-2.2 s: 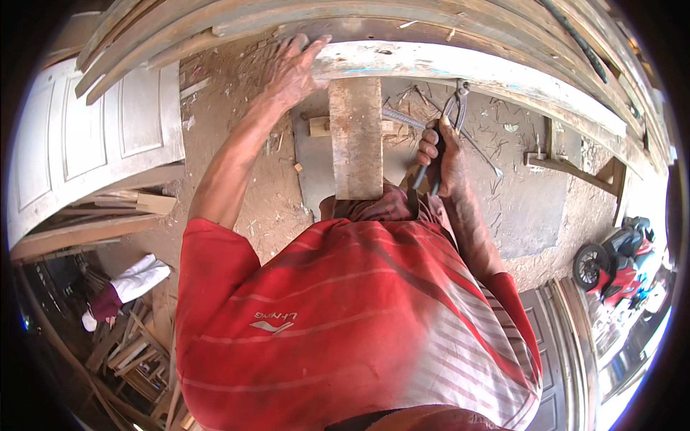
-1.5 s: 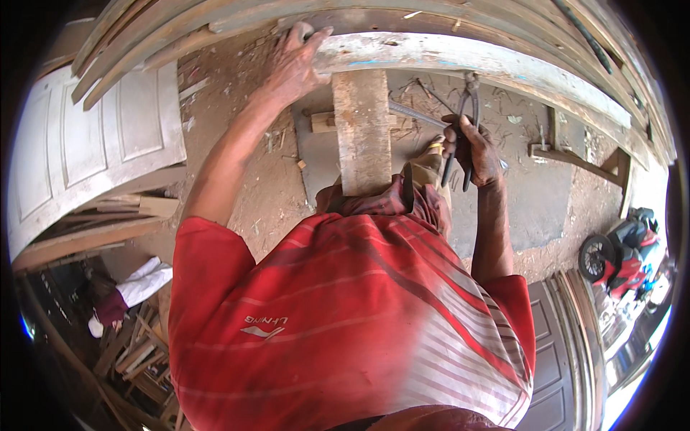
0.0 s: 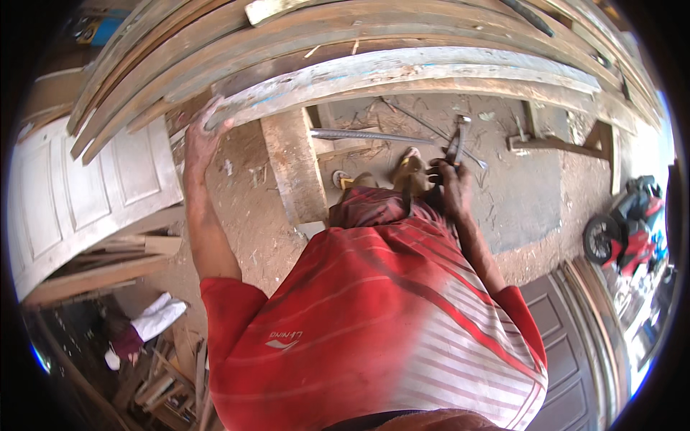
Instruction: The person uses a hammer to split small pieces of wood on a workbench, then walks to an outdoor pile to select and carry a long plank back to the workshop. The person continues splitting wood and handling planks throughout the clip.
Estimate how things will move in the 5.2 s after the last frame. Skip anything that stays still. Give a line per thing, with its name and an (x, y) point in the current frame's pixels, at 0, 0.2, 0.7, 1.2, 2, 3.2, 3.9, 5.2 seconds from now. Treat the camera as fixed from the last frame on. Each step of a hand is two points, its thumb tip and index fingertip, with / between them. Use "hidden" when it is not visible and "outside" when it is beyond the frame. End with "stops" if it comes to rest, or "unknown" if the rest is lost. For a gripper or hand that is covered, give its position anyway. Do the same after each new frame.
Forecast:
long white-painted plank: (410, 65) (402, 55) (361, 57) outside outside (538, 253) (556, 328) (557, 357)
metal pincers: (453, 151) (484, 149) (483, 144) (462, 84) (454, 65) (482, 83) stops
left hand: (234, 119)/(220, 97) (223, 97)/(212, 92) (240, 73)/(205, 70) outside (363, 104)/(334, 49) (407, 236)/(388, 207) (512, 293)/(519, 276) (574, 253)/(574, 244)
right hand: (445, 164)/(439, 159) (475, 152)/(473, 137) (470, 138)/(470, 128) (467, 89)/(462, 65) (475, 84)/(471, 66) (559, 224)/(539, 189) (567, 349)/(578, 325) (585, 353)/(581, 347)

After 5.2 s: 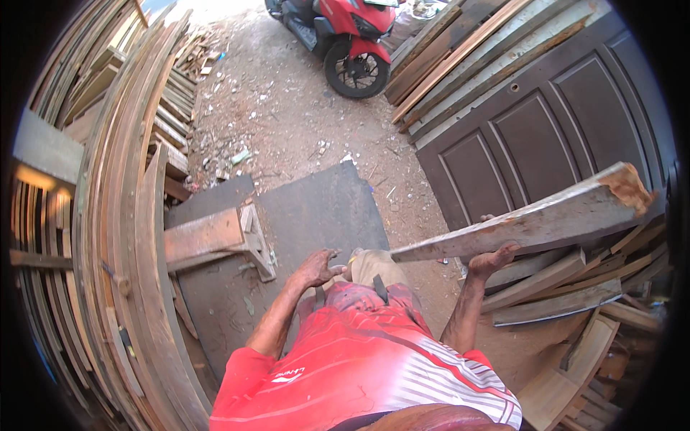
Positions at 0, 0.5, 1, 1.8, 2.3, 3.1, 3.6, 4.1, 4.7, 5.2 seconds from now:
long white-painted plank: (517, 228) (484, 146) (452, 64) (444, 42) hidden hidden hidden hidden hidden hidden
left hand: (345, 271)/(338, 252) (397, 180)/(394, 158) (464, 75)/(450, 54) (445, 49)/(441, 42) (420, 75)/(420, 70) (410, 158)/(410, 157) (438, 245)/(440, 246) (423, 281)/(425, 284) (414, 332)/(415, 325) (392, 376)/(395, 372)
right hand: (516, 247)/(507, 218) (471, 164)/(459, 160) (442, 105)/(450, 105) (390, 170)/(382, 180) (378, 163)/(366, 171) (350, 192)/(340, 195) (330, 239)/(322, 237) (311, 278)/(303, 275) (326, 338)/(321, 329) (264, 335)/(269, 328)

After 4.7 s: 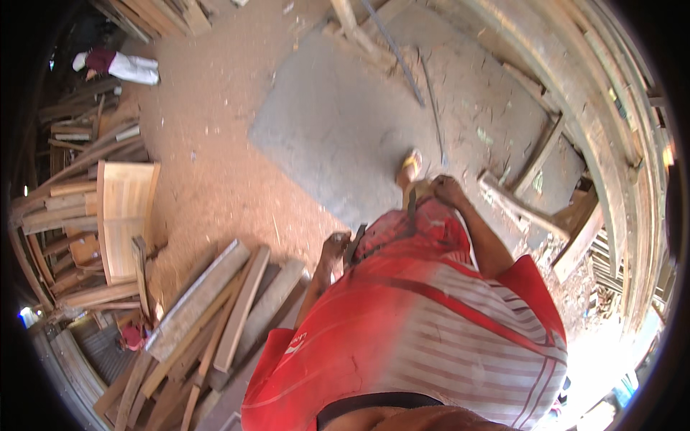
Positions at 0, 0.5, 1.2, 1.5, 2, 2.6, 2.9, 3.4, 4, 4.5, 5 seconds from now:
left hand: (348, 237)/(349, 242) (331, 173)/(329, 177) (322, 50)/(321, 53) (325, 81)/(320, 87) (363, 50)/(361, 54) (364, 63)/(360, 70) (353, 89)/(350, 96) (353, 50)/(352, 54) (404, 38)/(400, 47) (486, 58)/(478, 61) (592, 61)/(576, 36)
right hand: (431, 182)/(437, 184) (483, 144)/(481, 153) (431, 76)/(436, 87) (451, 95)/(452, 106) (450, 157)/(449, 168) (582, 127)/(591, 138) (578, 122)/(579, 130) (490, 39)/(495, 46) (513, 58)/(513, 68) (631, 181)/(637, 200) (635, 158)/(631, 164)

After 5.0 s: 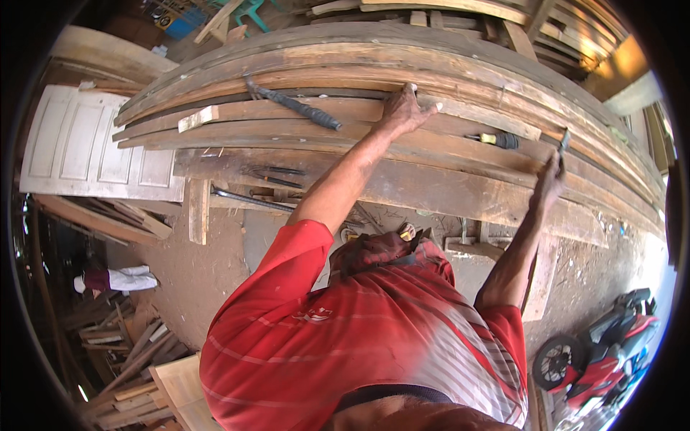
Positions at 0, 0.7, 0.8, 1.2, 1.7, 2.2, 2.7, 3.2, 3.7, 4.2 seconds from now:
claw hammer with black handle: (291, 105) (291, 105) (291, 105) (291, 105) (287, 95) (288, 109) (326, 90) (497, 266) (467, 374) (489, 364)
short wood block with nails: (477, 114) (486, 114) (490, 114) (274, 151) (243, 205) (253, 191) (292, 239) (398, 281) (464, 306) (524, 287)
wooden-handled chisel: (561, 151) (549, 147) (553, 151) (550, 155) (543, 159) stops
left hand: (443, 112)/(415, 90) (459, 115)/(437, 105) (430, 123)/(419, 114) (253, 238)/(274, 202) (264, 269)/(283, 238) (274, 251)/(270, 230) (315, 295)/(293, 273) (370, 317)/(362, 292) (425, 322)/(434, 296) (490, 302)/(497, 277)
right hand: (554, 156)/(555, 155) (536, 143)/(548, 142) (539, 147)/(552, 149) (538, 139)/(561, 144) (313, 116)/(316, 92) (304, 127)/(315, 115) (316, 112)/(335, 91) (486, 270)/(488, 272) (462, 368)/(456, 374) (482, 363)/(476, 366)

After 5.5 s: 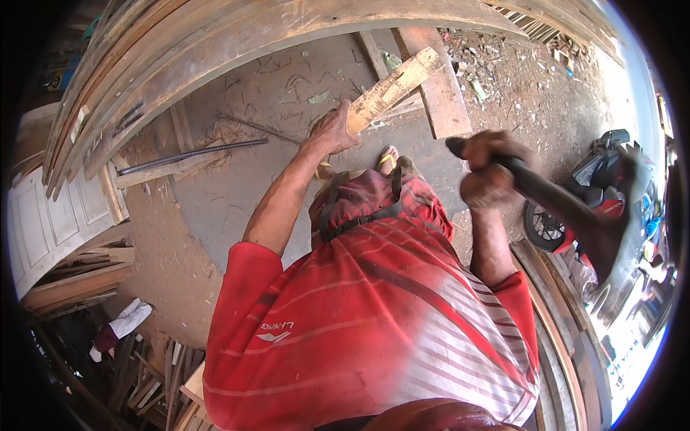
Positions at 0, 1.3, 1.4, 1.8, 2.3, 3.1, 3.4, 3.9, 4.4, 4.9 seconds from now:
claw hammer with black handle: (544, 192) (501, 85) (443, 107) (576, 111) (548, 79) (501, 138) (507, 134) (507, 111) (516, 102) (515, 127)
short wood block with nails: (392, 91) (399, 86) (391, 88) (400, 85) (399, 86) (445, 62) (467, 76) (473, 81) stops
left hand: (356, 138)/(345, 105) (361, 135)/(351, 101) (360, 133)/(350, 99) (360, 137)/(348, 98) (356, 134)/(348, 101) (402, 115)/(393, 74) (444, 97)/(437, 68) (448, 105)/(447, 76) stops
right hand: (502, 170)/(491, 150) (478, 103)/(472, 106) (440, 118)/(448, 121) (513, 104)/(501, 99) (509, 92)/(495, 89) (489, 148)/(486, 159) (495, 146)/(493, 157) (502, 123)/(508, 132) (514, 113)/(515, 123) (511, 128)/(507, 146)

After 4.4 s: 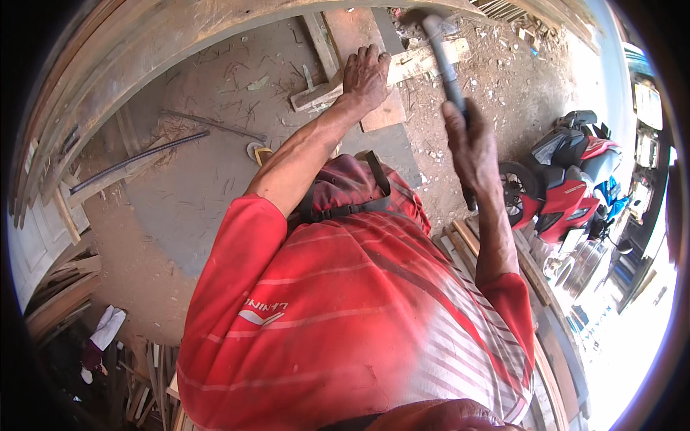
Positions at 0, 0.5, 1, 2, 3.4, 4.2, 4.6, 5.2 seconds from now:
claw hammer with black handle: (453, 92) (455, 116) (428, 112) (407, 102) (190, 14) (237, 12) (170, 21) (67, 71)
short wood block with nails: (415, 62) (418, 62) (427, 61) outside (80, 167) (65, 125) (82, 105) (78, 111)
left hand: (387, 83)/(385, 58) (385, 87)/(382, 55) (385, 82)/(383, 49) (260, 77)/(276, 56) (85, 182)/(112, 169) (60, 155)/(71, 143) (95, 104)/(85, 120) (51, 114)/(44, 141)
right hand: (450, 104)/(454, 113) (450, 118)/(446, 137) (424, 118)/(429, 129) (398, 120)/(409, 124) (144, 114)/(123, 86) (280, 11)/(290, 0) (188, 34)/(212, 45) (51, 82)/(79, 58)

